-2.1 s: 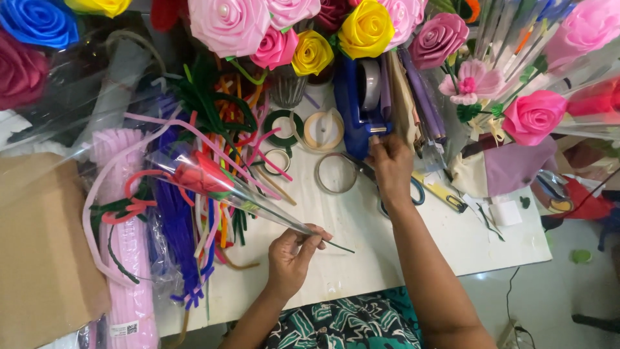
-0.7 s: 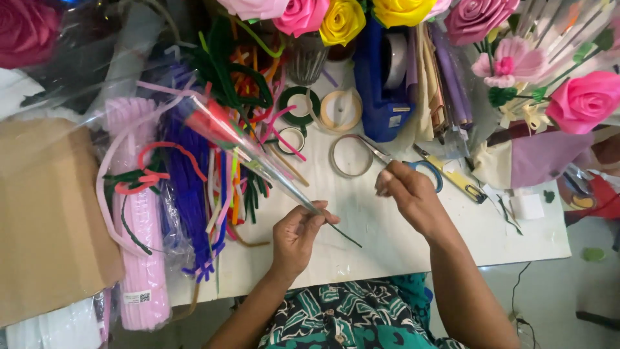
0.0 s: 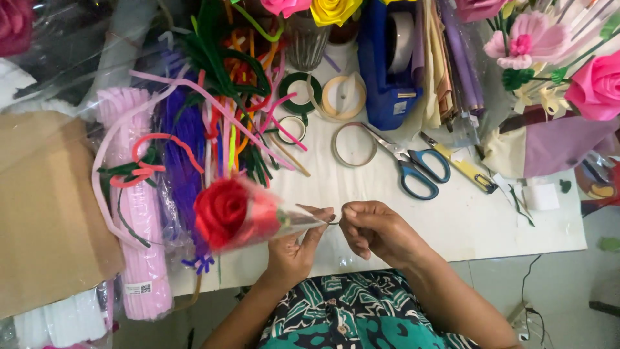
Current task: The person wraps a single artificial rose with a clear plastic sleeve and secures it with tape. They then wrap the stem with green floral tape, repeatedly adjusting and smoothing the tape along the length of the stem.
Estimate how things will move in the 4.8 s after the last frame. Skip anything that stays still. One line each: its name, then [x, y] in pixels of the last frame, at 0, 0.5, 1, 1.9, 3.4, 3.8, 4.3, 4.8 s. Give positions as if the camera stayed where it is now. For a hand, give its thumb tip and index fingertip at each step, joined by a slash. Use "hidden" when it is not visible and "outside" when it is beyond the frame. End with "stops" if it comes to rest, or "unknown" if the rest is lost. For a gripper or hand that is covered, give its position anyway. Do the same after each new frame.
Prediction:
red artificial rose in clear plastic sleeve: [260, 217] [261, 289] [310, 305] [300, 289] [221, 256] [228, 217] [243, 178] [228, 178]
left hand: [326, 223]/[332, 211] [331, 235]/[332, 219] [328, 234]/[334, 223] [336, 241]/[338, 231] [320, 228]/[323, 220] [326, 228]/[331, 221] [338, 236]/[340, 223] [330, 225]/[331, 221]
right hand: [346, 208]/[353, 234] [334, 223]/[349, 238] [329, 230]/[350, 240] [338, 233]/[341, 252] [375, 224]/[372, 223] [346, 228]/[336, 221] [350, 232]/[342, 238] [345, 230]/[332, 224]

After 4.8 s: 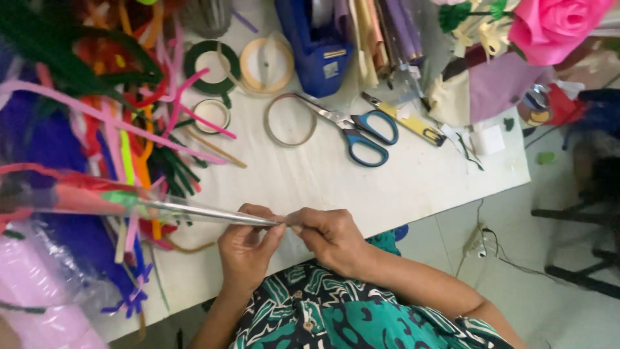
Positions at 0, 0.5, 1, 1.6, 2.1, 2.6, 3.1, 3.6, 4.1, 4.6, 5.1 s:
red artificial rose in clear plastic sleeve: [140, 204] [160, 221] [178, 217] [160, 219] [164, 222] [149, 225] [159, 210] [190, 171] [202, 189] [205, 187] [222, 177]
left hand: [281, 225]/[281, 220] [290, 228]/[290, 223] [290, 229]/[283, 215] [277, 220]/[282, 216] [286, 222]/[277, 218] [274, 221]/[267, 214] [288, 229]/[279, 214] [300, 226]/[300, 212] [268, 219]/[262, 185] [230, 211]/[233, 177] [246, 199]/[226, 181]
right hand: [297, 227]/[282, 224] [300, 227]/[293, 216] [310, 219]/[302, 221] [299, 219]/[295, 225] [296, 228]/[293, 230] [295, 220]/[287, 227] [298, 220]/[294, 228] [301, 225]/[289, 234] [302, 231]/[310, 242] [312, 227]/[314, 241] [302, 226]/[294, 221]

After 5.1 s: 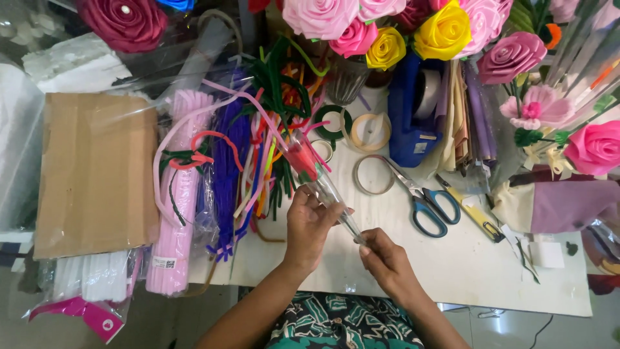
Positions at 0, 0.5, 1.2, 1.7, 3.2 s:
red artificial rose in clear plastic sleeve: [323, 186] [340, 195] [343, 198] [337, 198] [329, 188]
left hand: [341, 204]/[328, 188] [340, 207]/[334, 192] [342, 209]/[332, 197] [329, 202]/[324, 196] [329, 192]/[327, 184]
right hand: [363, 249]/[356, 245] [361, 219]/[363, 200] [343, 211]/[349, 194] [355, 211]/[348, 190] [362, 239]/[356, 243]

